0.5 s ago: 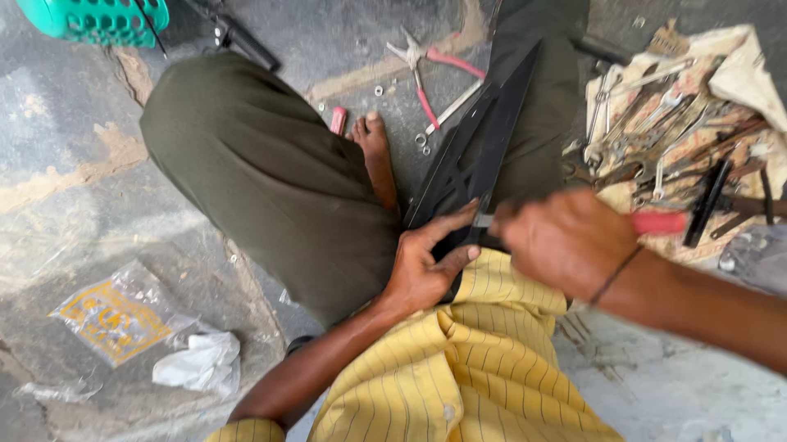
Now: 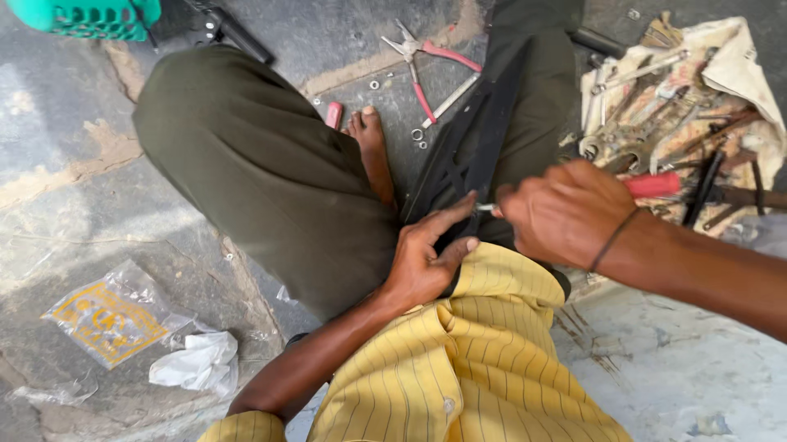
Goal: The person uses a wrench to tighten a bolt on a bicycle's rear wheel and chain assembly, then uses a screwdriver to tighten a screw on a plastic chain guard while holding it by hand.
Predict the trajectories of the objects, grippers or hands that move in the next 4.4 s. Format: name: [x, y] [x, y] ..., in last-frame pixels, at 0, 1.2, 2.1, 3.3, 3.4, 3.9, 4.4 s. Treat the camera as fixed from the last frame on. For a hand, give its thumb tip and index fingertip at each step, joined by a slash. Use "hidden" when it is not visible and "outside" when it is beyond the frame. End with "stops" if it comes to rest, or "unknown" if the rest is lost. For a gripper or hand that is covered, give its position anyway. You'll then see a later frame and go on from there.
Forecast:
black plastic chain guard: [472, 147] [471, 143] [462, 136] [479, 140] [480, 137] [476, 139] [585, 137]
red-handled screwdriver: [596, 193] [611, 301] [541, 242] [555, 212] [554, 211] [568, 211] hidden
left hand: [472, 244]/[471, 204] [471, 242]/[473, 207] [476, 243]/[473, 205] [466, 246]/[471, 213] [464, 245]/[469, 213] [464, 239]/[458, 226] [503, 388]/[495, 360]
right hand: [526, 229]/[521, 218] [550, 289]/[540, 265] [500, 228]/[497, 219] [516, 232]/[482, 205] [522, 236]/[477, 205] [518, 203]/[500, 173] [671, 136]/[663, 126]

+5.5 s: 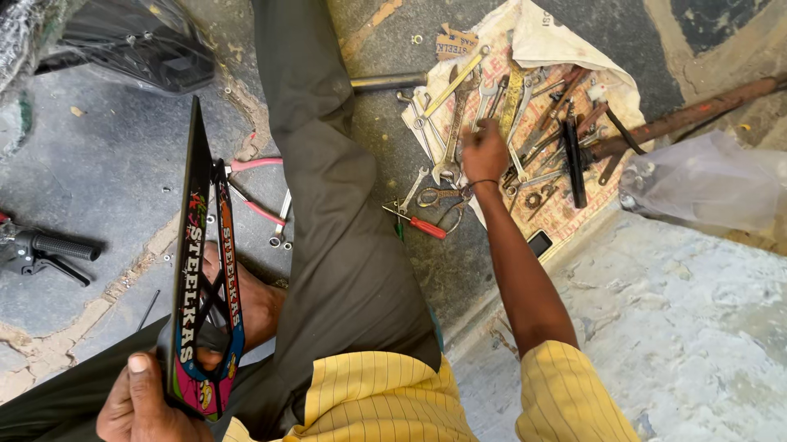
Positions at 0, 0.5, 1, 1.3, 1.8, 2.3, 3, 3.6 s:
black plastic chain guard: [204, 270] [196, 274] [175, 284] [145, 316] [141, 322] outside [28, 396] [163, 296]
round metal washer: hidden hidden hidden hidden [166, 413] outside outside [209, 378]
left hand: [132, 360]/[179, 356] [148, 353]/[178, 339] [109, 383]/[151, 394] [175, 382]/[141, 375] [182, 430]/[165, 399] outside outside [194, 385]/[210, 371]
right hand: [465, 129]/[478, 125] [459, 124]/[478, 109] [469, 118]/[473, 108] [427, 104]/[437, 105] [187, 405]/[157, 423] [239, 233]/[239, 224] [262, 193]/[255, 181] [225, 378]/[221, 367]

